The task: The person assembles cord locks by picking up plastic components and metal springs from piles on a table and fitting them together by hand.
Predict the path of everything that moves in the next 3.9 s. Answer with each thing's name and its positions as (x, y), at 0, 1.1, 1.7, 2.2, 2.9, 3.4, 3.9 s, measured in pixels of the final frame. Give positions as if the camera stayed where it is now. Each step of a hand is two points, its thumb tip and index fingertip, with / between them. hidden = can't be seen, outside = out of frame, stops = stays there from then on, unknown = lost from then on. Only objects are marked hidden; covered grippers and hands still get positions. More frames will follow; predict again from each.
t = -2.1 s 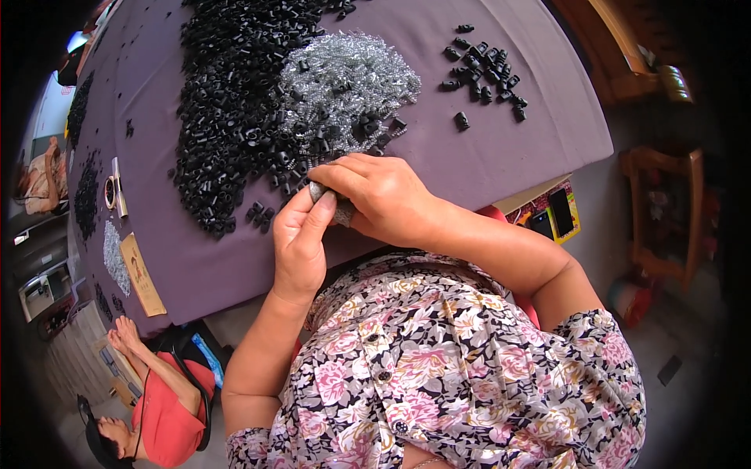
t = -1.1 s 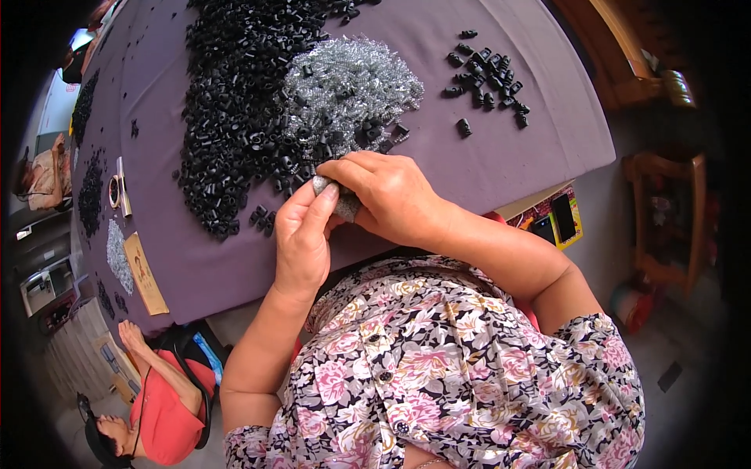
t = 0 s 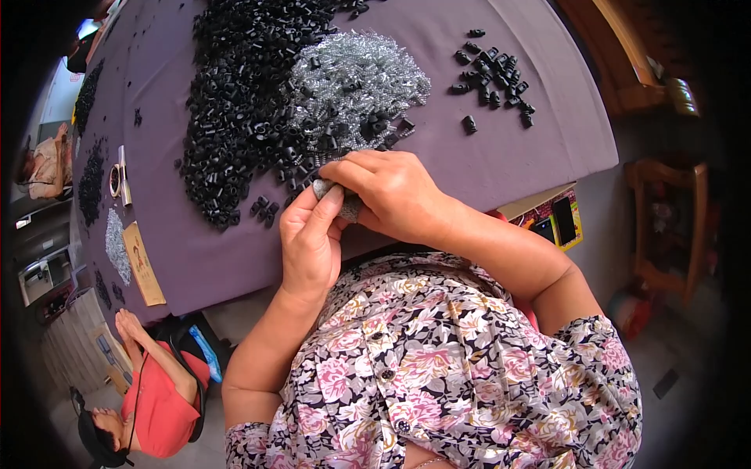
small black plastic cord lock: hidden (326, 190) (331, 203) (330, 202) (334, 203) (334, 205) (336, 199)
left hand: (331, 188)/(343, 174) (315, 196)/(333, 185) (331, 208)/(347, 209) (328, 208)/(342, 206) (331, 212)/(346, 205) (331, 212)/(342, 198) (334, 207)/(350, 200)
right hand: (351, 202)/(329, 174) (350, 193)/(312, 175) (355, 203)/(333, 190) (359, 208)/(338, 194) (362, 205)/(342, 194) (354, 212)/(348, 197) (360, 213)/(347, 199)

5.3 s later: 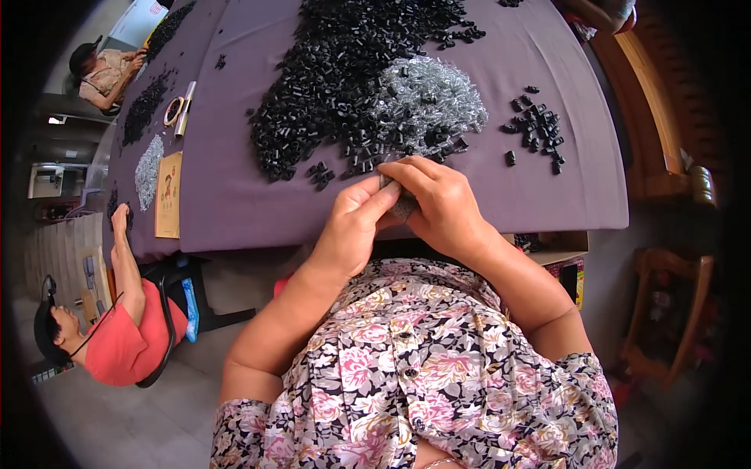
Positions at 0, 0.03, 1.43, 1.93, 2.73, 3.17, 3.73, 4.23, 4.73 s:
left hand: (386, 180)/(406, 179) (388, 182)/(407, 182) (388, 194)/(408, 198) (386, 201)/(408, 208) (384, 200)/(405, 208) (387, 198)/(404, 208) (382, 194)/(402, 196) (383, 198)/(406, 195) (379, 193)/(403, 189)
right hand: (395, 200)/(386, 169) (396, 200)/(387, 169) (401, 216)/(385, 178) (392, 232)/(383, 187) (399, 223)/(380, 190) (400, 222)/(378, 186) (400, 213)/(377, 181) (400, 215)/(381, 182) (394, 220)/(379, 178)

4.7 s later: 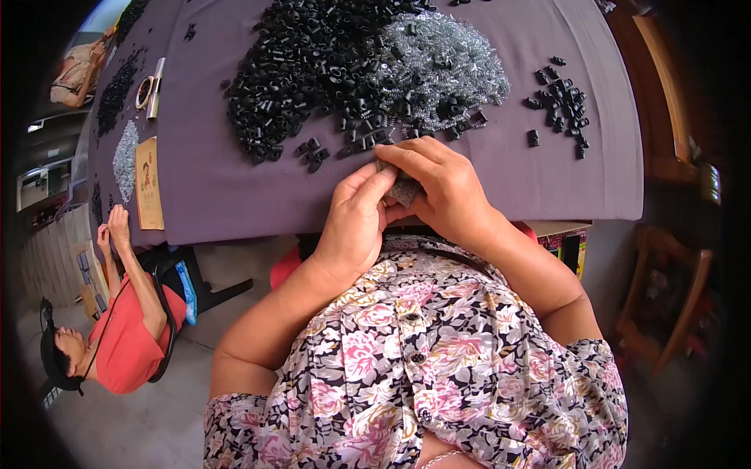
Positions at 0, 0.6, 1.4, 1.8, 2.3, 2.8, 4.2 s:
left hand: (386, 166)/(412, 161) (397, 166)/(416, 161) (393, 163)/(415, 161) (390, 162)/(415, 159) (387, 162)/(413, 161) (391, 164)/(414, 158) (393, 184)/(415, 187)
right hand: (402, 194)/(386, 150) (410, 185)/(390, 146) (410, 179)/(392, 139) (408, 183)/(392, 144) (413, 183)/(392, 141) (406, 188)/(389, 141) (407, 195)/(387, 158)

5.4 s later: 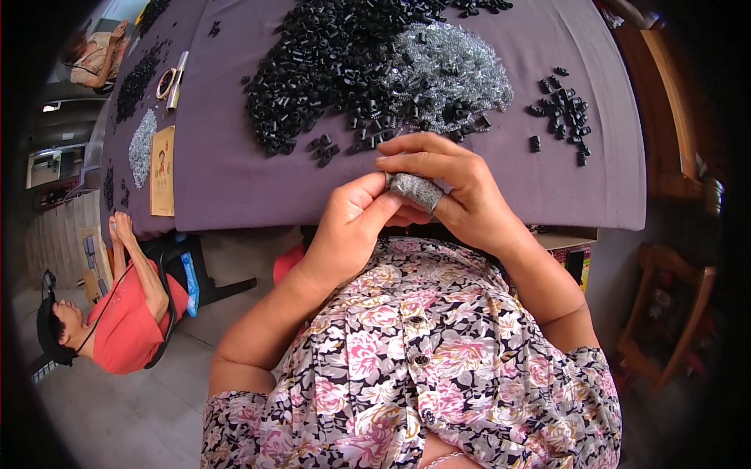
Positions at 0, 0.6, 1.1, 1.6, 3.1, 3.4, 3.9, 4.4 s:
small black plastic cord lock: (388, 186) (414, 196) (417, 193) (419, 186) (410, 190) (411, 191) (416, 186) (423, 199)
left hand: (398, 191)/(416, 194) (412, 203)/(426, 211) (414, 202)/(423, 210) (414, 192)/(421, 204) (404, 201)/(404, 203) (406, 202)/(402, 203) (413, 194)/(422, 203) (422, 203)/(431, 212)
right hand: (422, 193)/(387, 165) (443, 197)/(421, 179) (439, 196)/(428, 180) (445, 187)/(434, 168) (443, 196)/(420, 183) (439, 198)/(422, 184) (442, 198)/(424, 179) (452, 208)/(428, 188)

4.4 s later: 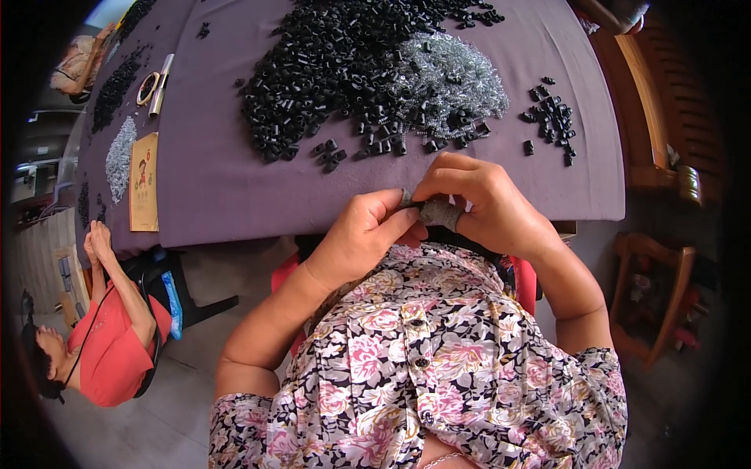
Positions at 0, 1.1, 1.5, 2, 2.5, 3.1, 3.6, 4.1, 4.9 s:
small black plastic cord lock: (417, 205) (421, 201) (417, 205) (418, 205) (421, 198) (420, 185) (417, 188) (417, 193) (423, 192)
left hand: (415, 209)/(424, 218) (416, 209)/(415, 222) (414, 212)/(412, 224) (416, 213)/(420, 221) (419, 204)/(424, 216) (422, 195)/(430, 201) (421, 198)/(431, 198) (414, 198)/(423, 194) (419, 202)/(423, 205)
right hand: (446, 213)/(423, 193) (438, 216)/(429, 196) (434, 217)/(429, 200) (432, 215)/(431, 199) (449, 206)/(432, 189) (436, 193)/(430, 184) (429, 195)/(426, 187) (430, 208)/(429, 187) (434, 204)/(429, 187)

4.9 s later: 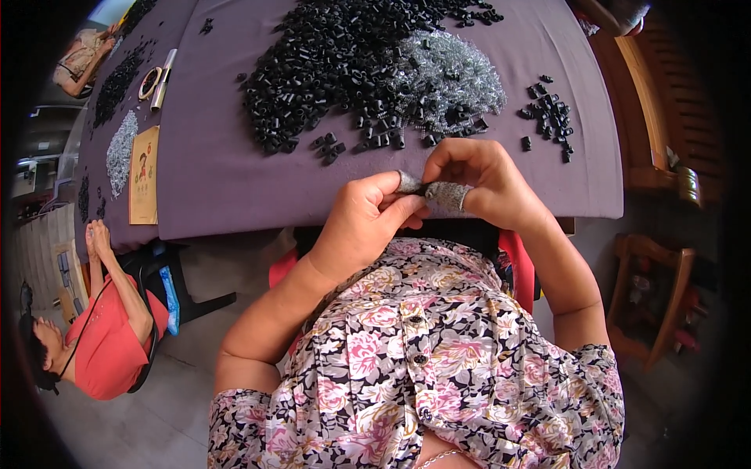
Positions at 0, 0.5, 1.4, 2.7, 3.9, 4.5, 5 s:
left hand: (419, 199)/(423, 202) (422, 200)/(430, 199) (405, 182)/(421, 180) (414, 179)/(435, 187) (406, 189)/(421, 204) (406, 199)/(427, 211) (413, 211)/(419, 231)
right hand: (434, 201)/(429, 184) (441, 203)/(435, 190) (429, 198)/(416, 176) (427, 201)/(405, 158) (404, 208)/(394, 171) (408, 211)/(392, 171) (411, 220)/(398, 181)

